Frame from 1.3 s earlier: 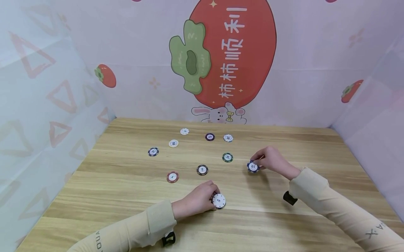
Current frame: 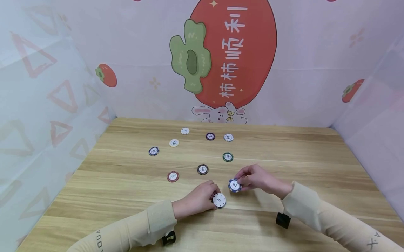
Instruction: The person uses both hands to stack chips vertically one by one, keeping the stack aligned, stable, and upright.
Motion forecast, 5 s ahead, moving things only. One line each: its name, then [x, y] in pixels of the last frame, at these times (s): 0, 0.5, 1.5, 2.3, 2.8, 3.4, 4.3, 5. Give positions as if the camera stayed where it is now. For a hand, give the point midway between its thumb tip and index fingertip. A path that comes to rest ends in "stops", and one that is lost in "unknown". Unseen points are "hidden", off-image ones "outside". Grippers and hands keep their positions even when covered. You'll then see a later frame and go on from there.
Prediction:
blue poker chip: [235, 185] [230, 192] [221, 199] [221, 198] [219, 201] stops
right hand: [234, 182] [229, 189] [221, 196] [222, 194] [221, 177] [222, 162] stops

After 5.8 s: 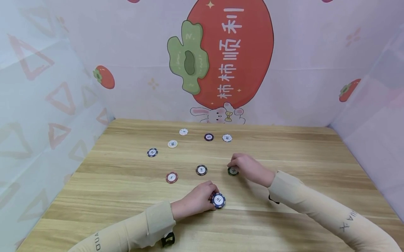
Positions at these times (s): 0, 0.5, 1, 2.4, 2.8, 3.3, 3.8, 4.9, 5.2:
green poker chip: [233, 171] [233, 179] [229, 186] [219, 199] stops
right hand: [228, 169] [229, 174] [226, 181] [218, 195] [218, 196] [217, 197] [217, 183] [220, 145] [222, 140]

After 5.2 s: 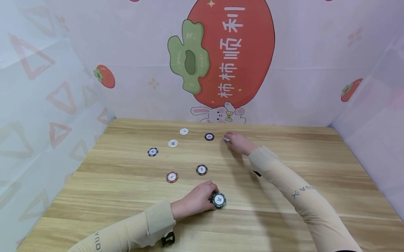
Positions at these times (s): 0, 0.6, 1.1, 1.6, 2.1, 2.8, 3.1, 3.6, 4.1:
white poker chip marked 10: [226, 139] [226, 139] [227, 140] [229, 144] [229, 149] [233, 162] [232, 167] [231, 174] [228, 182]
right hand: [222, 140] [222, 138] [223, 140] [226, 145] [225, 148] [226, 160] [227, 164] [226, 169] [225, 177]

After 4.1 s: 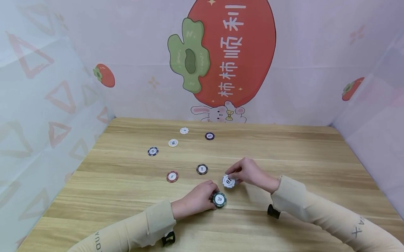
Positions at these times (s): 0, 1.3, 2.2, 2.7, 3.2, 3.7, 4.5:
white poker chip marked 10: [229, 181] [222, 198] stops
left hand: [214, 203] [214, 203] [214, 203] [212, 201] [206, 187] [200, 171] [200, 168]
right hand: [226, 177] [221, 194] [219, 195] [218, 197] [218, 203] stops

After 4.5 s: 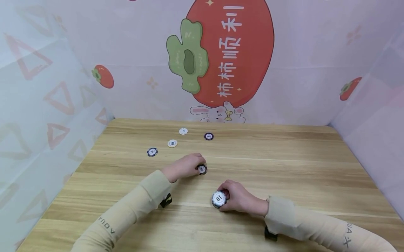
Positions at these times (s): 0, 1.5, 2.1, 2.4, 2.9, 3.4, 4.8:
black poker chip: [201, 169] [202, 171] [203, 172] [206, 176] [210, 183] [214, 188] [224, 193]
left hand: [199, 169] [200, 170] [202, 172] [206, 176] [209, 181] [212, 185] [218, 191]

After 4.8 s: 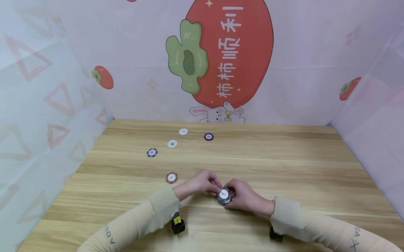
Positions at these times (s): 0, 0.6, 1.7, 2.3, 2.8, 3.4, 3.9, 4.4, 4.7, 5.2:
red poker chip: [172, 178] [172, 178] [172, 178] [172, 178] [172, 178] [172, 177] [173, 178] [177, 180] [184, 183] [197, 188]
left hand: [218, 192] [219, 193] [199, 175] [179, 171] [170, 180] [169, 179] [171, 176] [176, 177] [184, 180] [196, 185]

